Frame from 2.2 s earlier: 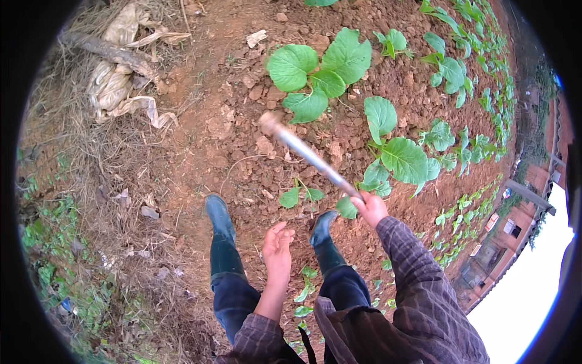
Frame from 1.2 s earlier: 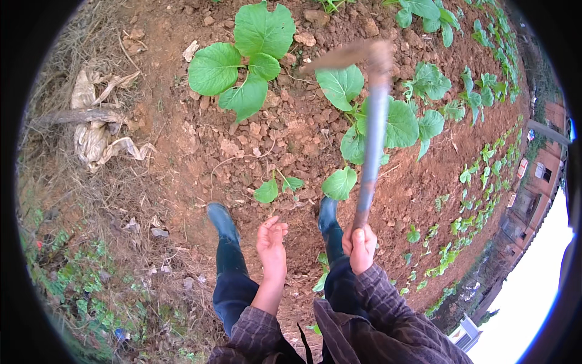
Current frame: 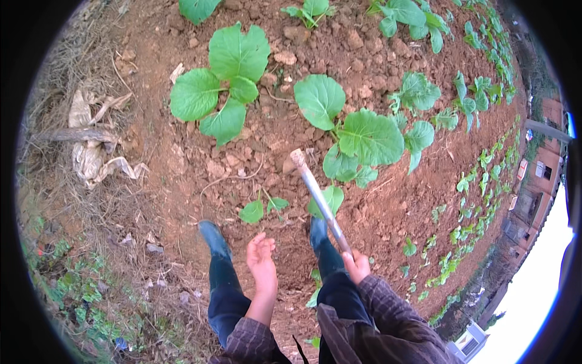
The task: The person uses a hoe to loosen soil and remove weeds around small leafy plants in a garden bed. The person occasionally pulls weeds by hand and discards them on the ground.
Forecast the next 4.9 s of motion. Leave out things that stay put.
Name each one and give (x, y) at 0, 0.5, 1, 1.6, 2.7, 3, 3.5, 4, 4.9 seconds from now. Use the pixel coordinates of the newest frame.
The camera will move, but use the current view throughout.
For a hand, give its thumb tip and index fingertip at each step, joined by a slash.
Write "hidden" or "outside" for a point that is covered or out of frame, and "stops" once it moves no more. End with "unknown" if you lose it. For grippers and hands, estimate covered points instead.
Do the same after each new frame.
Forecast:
short hoe with metal handle: (317, 194) (330, 77) (313, 114) (397, 88) (387, 115) (417, 120) (405, 107) (346, 4) outside
left hand: (266, 241)/(264, 235) (264, 235)/(263, 229) (260, 231)/(259, 225) (265, 228)/(264, 222) (272, 229)/(270, 223) (269, 227)/(269, 220) (278, 225)/(275, 219) (265, 226)/(263, 220) (259, 225)/(257, 220)
right hand: (343, 254)/(344, 259) (305, 156)/(300, 169) (300, 189)/(299, 202) (357, 157)/(345, 171) (379, 178)/(376, 188) (407, 188)/(401, 199) (405, 189)/(401, 196) (348, 45)/(348, 61) (380, 80)/(372, 91)

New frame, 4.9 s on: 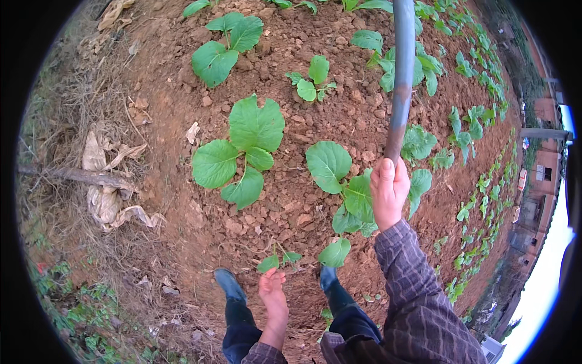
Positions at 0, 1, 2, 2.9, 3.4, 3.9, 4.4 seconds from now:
short hoe with metal handle: (405, 50) (369, 90) (317, 52) (237, 131) (141, 133) (95, 98) (178, 112)
left hand: (277, 276)/(275, 270) (277, 275)/(276, 270) (275, 277)/(272, 271) (273, 275)/(271, 270) (270, 278)/(267, 272) (256, 277)/(255, 271) (251, 277)/(249, 270)
right hand: (387, 160)/(380, 167) (363, 152)/(358, 168) (334, 148)/(331, 160) (291, 163)/(309, 167) (212, 202)/(227, 199) (154, 126)/(177, 120) (233, 150)/(257, 146)

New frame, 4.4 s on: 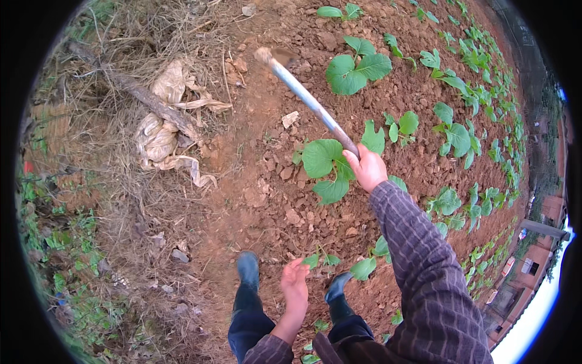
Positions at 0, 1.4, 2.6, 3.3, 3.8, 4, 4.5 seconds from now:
short hoe with metal handle: (305, 96) outside (381, 346) (456, 292) (490, 277) (503, 260) (496, 231)
left hand: (302, 267)/(300, 261) (154, 338)/(150, 332) (162, 286)/(167, 281) (267, 313)/(268, 305) (445, 222)/(444, 226) (443, 248)/(443, 250) (474, 266)/(473, 265)
right hand: (344, 154)/(357, 160) (357, 356)/(363, 341) (375, 351)/(364, 353) (444, 311)/(437, 319) (478, 300)/(475, 304) (494, 287)/(491, 289) (505, 246)/(503, 243)

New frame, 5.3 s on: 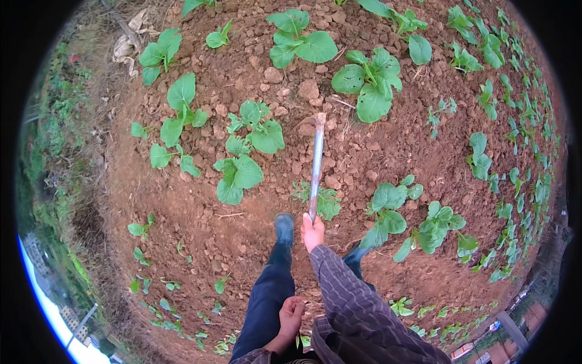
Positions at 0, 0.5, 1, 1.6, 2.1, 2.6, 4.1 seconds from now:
short hoe with metal handle: (317, 162) (277, 69) (285, 85) (288, 75) (344, 87) (336, 121) (321, 112)
left hand: (303, 303)/(303, 300) (305, 298)/(305, 294) (309, 296)/(308, 292) (304, 295)/(304, 290) (301, 296)/(302, 292) (298, 300)/(298, 297) (321, 300)/(320, 297)
right hand: (305, 214)/(304, 223) (310, 135)/(319, 133) (329, 144)/(338, 145) (320, 140)/(329, 141) (348, 171)/(355, 173) (333, 182)/(330, 189) (375, 154)/(384, 152)

